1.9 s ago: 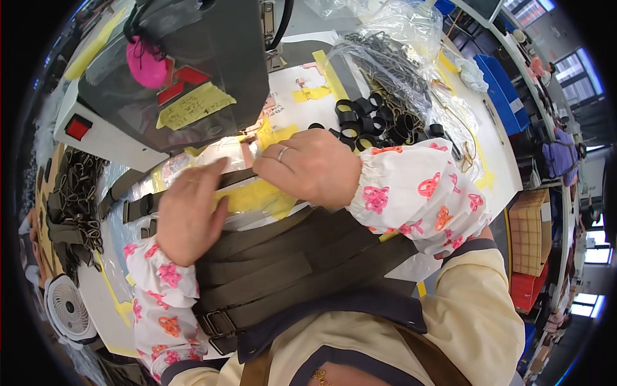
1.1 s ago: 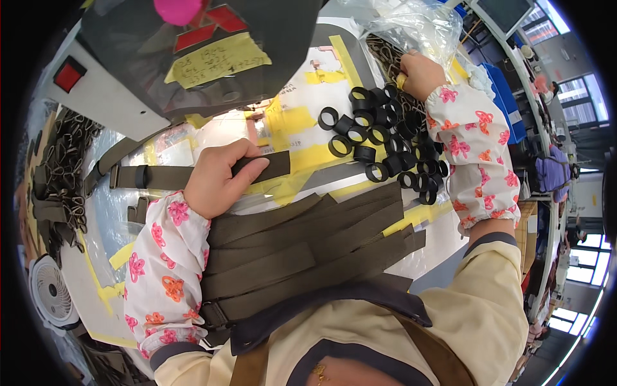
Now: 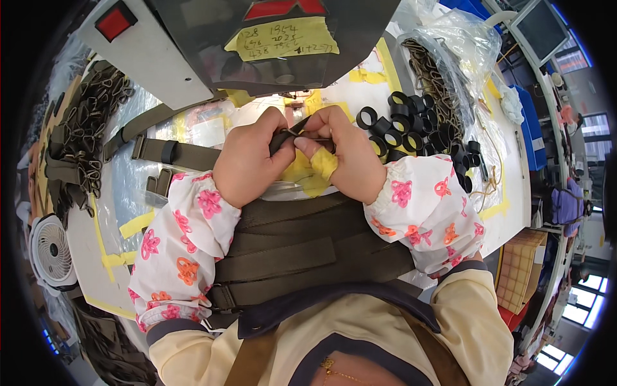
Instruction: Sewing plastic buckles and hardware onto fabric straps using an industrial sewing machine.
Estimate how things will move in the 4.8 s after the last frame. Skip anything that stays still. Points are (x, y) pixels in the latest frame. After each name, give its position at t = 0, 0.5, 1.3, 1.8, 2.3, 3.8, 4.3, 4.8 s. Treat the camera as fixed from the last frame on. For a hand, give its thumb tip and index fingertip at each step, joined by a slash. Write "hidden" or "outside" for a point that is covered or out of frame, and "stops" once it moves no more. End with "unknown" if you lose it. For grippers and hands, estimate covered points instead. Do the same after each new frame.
olive webbing strap with buckle: (210, 158) (215, 160) (216, 160) (246, 130) (250, 109) (234, 124) (211, 126) (209, 124)
metal snap hook: (310, 137) (311, 156) (304, 151) (335, 145) (343, 150) hidden hidden hidden
left hand: (290, 142)/(283, 128) (297, 135)/(294, 129) (293, 135)/(287, 140) (328, 189)/(339, 174) (289, 137)/(296, 123) (280, 155)/(297, 138) (274, 135)/(290, 121) (277, 132)/(288, 116)
right hand: (298, 142)/(314, 123) (310, 128)/(305, 149) (304, 132)/(309, 140) (318, 95)/(303, 111) (312, 114)/(302, 131) (321, 131)/(304, 119) stops

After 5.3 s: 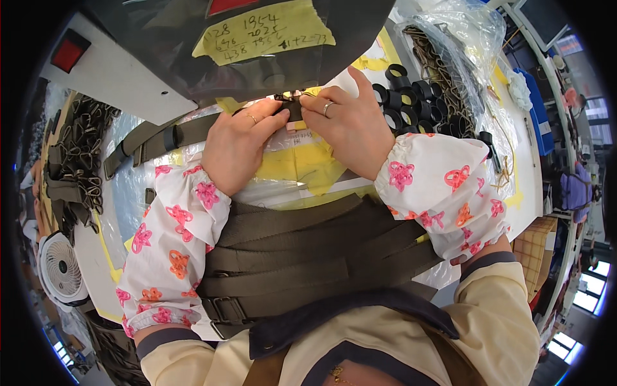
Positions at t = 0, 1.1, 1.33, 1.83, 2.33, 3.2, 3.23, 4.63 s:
olive webbing strap with buckle: (201, 129) (188, 123) (203, 132) (196, 132) (188, 120) (210, 125) (208, 126) (156, 128)
metal snap hook: hidden hidden hidden hidden hidden (309, 106) (305, 109) (218, 127)
olive webbing strap with buckle: hidden hidden hidden hidden hidden (224, 200) (224, 200) (216, 217)
left hand: (267, 130)/(283, 115) (265, 114)/(283, 100) (274, 135)/(282, 124) (273, 131)/(279, 127) (264, 111)/(282, 100) (145, 144)/(156, 126) (135, 146)/(146, 127) (132, 194)/(133, 183)
right hand: (331, 125)/(309, 113) (328, 118)/(308, 97) (332, 139)/(308, 119) (335, 134)/(309, 118) (330, 120)/(306, 101) (329, 117)/(319, 104) (321, 124)/(311, 112) (289, 225)/(291, 213)

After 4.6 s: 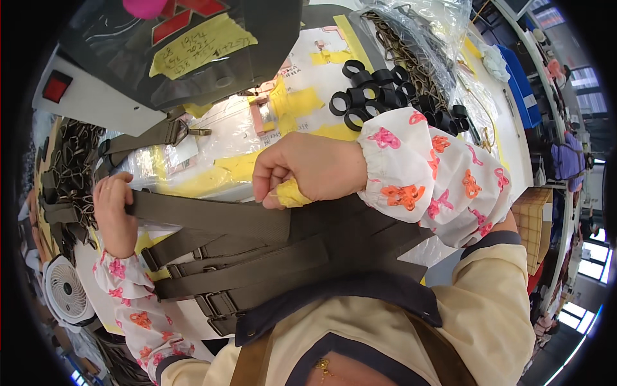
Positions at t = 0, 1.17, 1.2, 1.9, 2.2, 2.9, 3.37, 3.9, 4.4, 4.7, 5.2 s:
olive webbing strap with buckle: (202, 214) (185, 175) (185, 175) (198, 170) (231, 150) (192, 176) (160, 160) (173, 166) (179, 156) (175, 169) (197, 165)
black keeper loop: hidden (294, 114) (294, 116) (262, 154) (221, 163) (131, 191) (115, 194) (119, 186) (116, 185) (114, 194) (126, 200)
metal snap hook: hidden hidden hidden hidden hidden hidden (369, 27) (282, 125) (285, 129) (281, 124) (308, 129)
left hand: (125, 201)/(124, 191) (271, 165)/(256, 145) (271, 163)/(257, 143) (284, 161)/(273, 136) (212, 164)/(200, 156) (280, 155)/(274, 146) (216, 115)/(205, 119) (250, 127)/(237, 133) (255, 121)/(240, 130) (242, 130)/(234, 134) (278, 138)/(261, 137)
right hand: (262, 211)/(265, 201) (299, 118)/(302, 124) (300, 118)/(304, 125) (289, 149)/(287, 141) (310, 129)/(314, 127) (378, 43)/(394, 43) (368, 38)/(368, 28) (287, 136)/(289, 119) (289, 140)/(296, 124) (288, 137)/(295, 123) (305, 135)/(304, 126)

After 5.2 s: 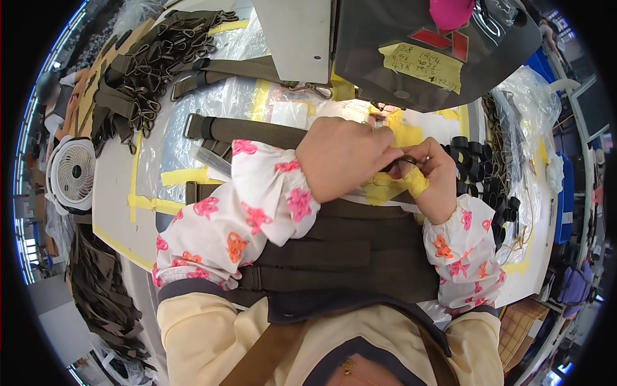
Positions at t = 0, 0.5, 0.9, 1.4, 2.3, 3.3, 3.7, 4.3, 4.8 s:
olive webbing strap with buckle: (284, 136) (279, 135) (282, 137) (286, 141) (294, 144) (337, 181) (330, 126) (333, 106) (315, 110)
black keeper loop: (207, 127) (208, 124) (206, 128) (214, 127) (254, 135) (247, 131) (244, 129) (258, 113) (250, 115)
metal snap hook: (405, 160) (383, 153) (393, 166) (392, 160) (389, 169) (379, 167) (410, 170) (407, 136) hidden
left hand: (386, 156)/(373, 147) (370, 137)/(362, 134) (375, 140)/(378, 129) (376, 139)/(379, 129) (384, 146)/(378, 137) (380, 148)/(369, 152) (366, 162)/(375, 147) (356, 139)/(373, 125) (361, 146)/(369, 134)
right hand: (400, 164)/(402, 156) (396, 165)/(400, 159) (391, 172)/(395, 161) (378, 164)/(388, 154) (394, 143)/(382, 164) (384, 151)/(389, 148) (397, 116)/(382, 129) (383, 138)/(402, 114) (388, 135)/(385, 114)

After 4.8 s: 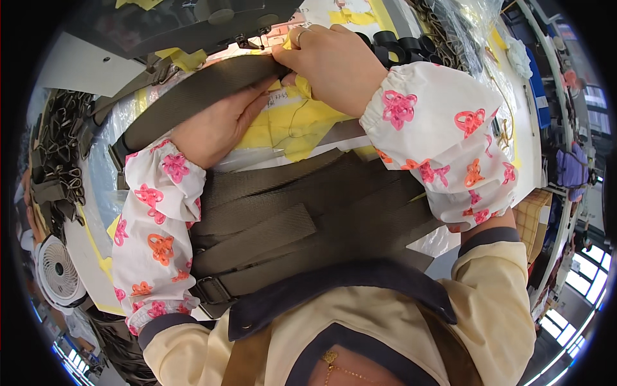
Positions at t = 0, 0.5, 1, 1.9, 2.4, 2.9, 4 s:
olive webbing strap with buckle: (198, 92) (188, 91) (165, 111) (169, 99) (161, 87) (156, 86) (158, 96)
black keeper loop: (131, 141) (123, 151) (120, 142) (121, 129) (120, 112) (118, 110) (119, 122)
left hand: (264, 102)/(271, 84) (256, 110)/(264, 93) (250, 95)/(265, 76) (240, 88)/(256, 71) (236, 70)/(250, 55) (234, 70)/(250, 55) (240, 82)/(254, 72)
right hand: (295, 75)/(282, 53) (301, 85)/(282, 71) (306, 85)/(285, 72) (316, 85)/(287, 70) (303, 72)/(281, 53) (307, 71)/(283, 51) (313, 81)/(284, 66)

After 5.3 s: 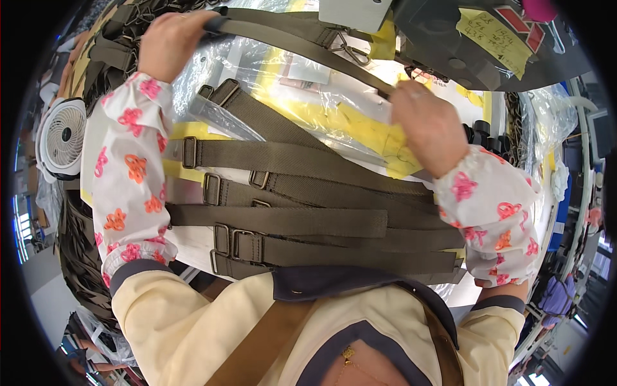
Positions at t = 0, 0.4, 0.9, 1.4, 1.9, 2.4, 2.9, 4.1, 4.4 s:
olive webbing strap with buckle: (294, 44) (272, 34) (258, 36) stops
olive webbing strap with buckle: (294, 138) (294, 138) (327, 128) (337, 150) (341, 137) (370, 127) (363, 133) (395, 146) (408, 135)
black keeper loop: hidden hidden hidden hidden (500, 162) (470, 160) (458, 167) hidden hidden
left hand: (194, 28)/(207, 13) (201, 43)/(220, 20) (218, 119)/(225, 114) (410, 176)/(439, 162) (415, 164)/(435, 151) (417, 157)/(438, 147) (423, 157)/(439, 154) (394, 158)/(399, 146) (397, 163)/(437, 131)
right hand: (402, 108)/(398, 97) (347, 120)/(350, 110) (419, 175)/(426, 168) (462, 170)/(462, 161) (482, 162)/(494, 158) (485, 166)/(477, 149) (469, 169)/(459, 158) (484, 191)/(488, 188) (480, 204)/(490, 198)

